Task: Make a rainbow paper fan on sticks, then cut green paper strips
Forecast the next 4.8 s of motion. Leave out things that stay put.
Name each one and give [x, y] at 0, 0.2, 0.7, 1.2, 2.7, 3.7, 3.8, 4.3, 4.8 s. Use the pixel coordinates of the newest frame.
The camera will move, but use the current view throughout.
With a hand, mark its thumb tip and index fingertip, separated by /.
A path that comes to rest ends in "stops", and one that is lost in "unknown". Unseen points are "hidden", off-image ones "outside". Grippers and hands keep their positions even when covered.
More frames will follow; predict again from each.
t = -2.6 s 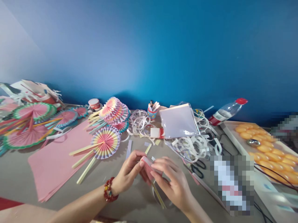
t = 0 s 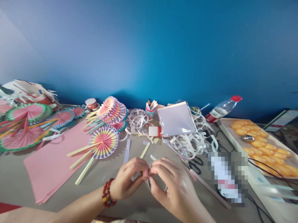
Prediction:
rainbow pleated paper fan with pink back: [146, 173] [146, 173] [144, 169] [144, 160] [149, 166] [146, 168] stops
pale yellow handle stick: [144, 152] [144, 152] [144, 152] [144, 152] [158, 153] [145, 168] stops
left hand: [145, 178]/[148, 174] [145, 177]/[147, 173] [144, 173]/[146, 169] [132, 159]/[136, 155] [135, 165]/[139, 161] [139, 169]/[142, 164] stops
right hand: [155, 175]/[152, 179] [155, 173]/[152, 178] [153, 169]/[151, 175] [178, 158]/[178, 163] [163, 154]/[159, 151] [161, 168]/[150, 164] stops

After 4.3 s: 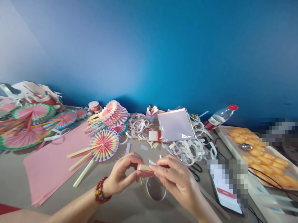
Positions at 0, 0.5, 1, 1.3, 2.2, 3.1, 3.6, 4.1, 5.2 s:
rainbow pleated paper fan with pink back: [146, 172] [145, 171] [144, 170] [144, 168] [141, 161] [141, 168] [150, 165] [154, 164] [158, 150]
pale yellow handle stick: [147, 168] [146, 167] [145, 167] [144, 165] hidden hidden [163, 196] hidden [187, 190]
left hand: [139, 171]/[143, 167] [139, 171]/[142, 167] [138, 170]/[142, 165] [137, 167]/[140, 163] [139, 161]/[139, 155] [138, 168]/[137, 168] [145, 174]/[146, 166] [145, 170]/[148, 164] [140, 164]/[142, 167]
right hand: [159, 172]/[150, 167] [159, 172]/[150, 168] [157, 173]/[146, 166] [156, 174]/[145, 164] [150, 174]/[145, 158] [145, 178]/[143, 172] [156, 178]/[150, 163] unknown

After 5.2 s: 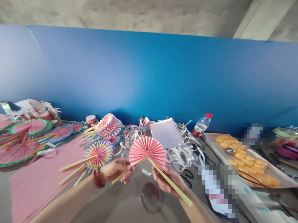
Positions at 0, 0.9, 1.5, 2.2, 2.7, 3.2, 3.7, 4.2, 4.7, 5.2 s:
rainbow pleated paper fan with pink back: [148, 153] [145, 154] [140, 156] [140, 157] [139, 159] [136, 162] [146, 159] [137, 150] [141, 158] [145, 159]
pale yellow handle stick: [170, 181] [170, 180] [154, 187] [153, 190] [150, 198] [153, 197] [150, 190] [137, 181] [133, 192] [136, 194]
left hand: [131, 168]/[134, 171] [126, 169]/[140, 167] [134, 161]/[139, 171] [136, 169]/[142, 169] unknown
right hand: [164, 167]/[154, 171] [162, 170]/[155, 176] [151, 171]/[144, 179] [150, 171]/[144, 181] [146, 173]/[140, 183] [146, 175]/[144, 194] [146, 173]/[137, 190] [142, 189]/[138, 188] [156, 167]/[153, 161] [150, 173]/[151, 170]

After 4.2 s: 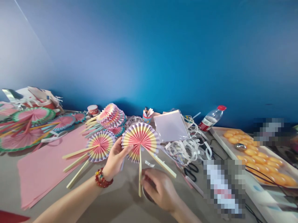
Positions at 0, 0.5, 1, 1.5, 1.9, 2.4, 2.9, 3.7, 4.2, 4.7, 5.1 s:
rainbow pleated paper fan with pink back: [141, 142] [144, 150] [149, 151] [150, 154] [151, 155] [151, 154] [151, 153] [150, 152] [148, 151] [151, 154] [159, 151]
pale yellow handle stick: [140, 173] [135, 184] [138, 186] [140, 187] [145, 189] [153, 188] [155, 188] [142, 185] [132, 184] [132, 186] [141, 180]
left hand: [132, 145]/[129, 140] [135, 151]/[134, 143] [144, 161]/[144, 152] [148, 166]/[148, 157] [148, 166]/[149, 159] [142, 160]/[142, 154] [142, 158]/[143, 154] [148, 165]/[148, 165] [148, 164]/[147, 158] [149, 166]/[147, 165] [151, 169]/[151, 170]
right hand: [144, 181]/[141, 179] [160, 160]/[157, 154] [154, 166]/[155, 163] [150, 169]/[149, 167] [147, 174]/[149, 161] [152, 170]/[152, 168] [152, 170]/[152, 167] [147, 170]/[148, 164] [159, 163]/[158, 150] [162, 158]/[160, 150] [171, 152]/[171, 150]

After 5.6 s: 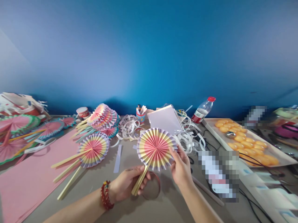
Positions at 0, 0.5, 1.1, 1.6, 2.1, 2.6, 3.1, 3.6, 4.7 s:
rainbow pleated paper fan with pink back: [156, 148] [153, 146] [150, 143] [153, 146] [165, 146] [162, 141] [161, 138] [158, 136] [137, 146]
pale yellow handle stick: [140, 180] [139, 175] [139, 166] [140, 173] [147, 172] [148, 171] [150, 171] [158, 162] [146, 176]
left hand: [144, 166]/[148, 177] [143, 165]/[142, 173] [140, 161]/[139, 171] [141, 164]/[141, 176] [144, 175]/[146, 180] [145, 176]/[148, 181] [148, 179]/[150, 183] [148, 173]/[154, 171] [143, 165]/[145, 166]
right hand: [169, 147]/[170, 146] [164, 153]/[162, 149] [145, 168]/[143, 167] [144, 170]/[142, 174] [150, 167]/[149, 164] [152, 163]/[149, 165] [154, 158]/[152, 162] [158, 155]/[156, 161] [145, 166]/[141, 170]

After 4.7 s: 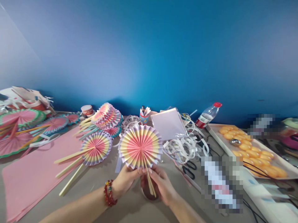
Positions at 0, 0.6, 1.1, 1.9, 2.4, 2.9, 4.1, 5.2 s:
rainbow pleated paper fan with pink back: [141, 147] [94, 144] [122, 157] [94, 127] [94, 147] [95, 148] [96, 146] [101, 145]
pale yellow handle stick: [149, 180] hidden hidden hidden [68, 173] hidden hidden hidden
left hand: [146, 168]/[147, 168] [109, 140]/[116, 145] [91, 138]/[94, 135] [90, 149]/[90, 146] [74, 158]/[73, 155] [83, 166]/[77, 148] [81, 158]/[78, 143] [90, 161]/[86, 143]
right hand: [148, 169]/[143, 173] [150, 160]/[149, 168] [150, 159]/[150, 167] [151, 160]/[151, 167] [150, 161]/[150, 167] [149, 161]/[149, 168] stops

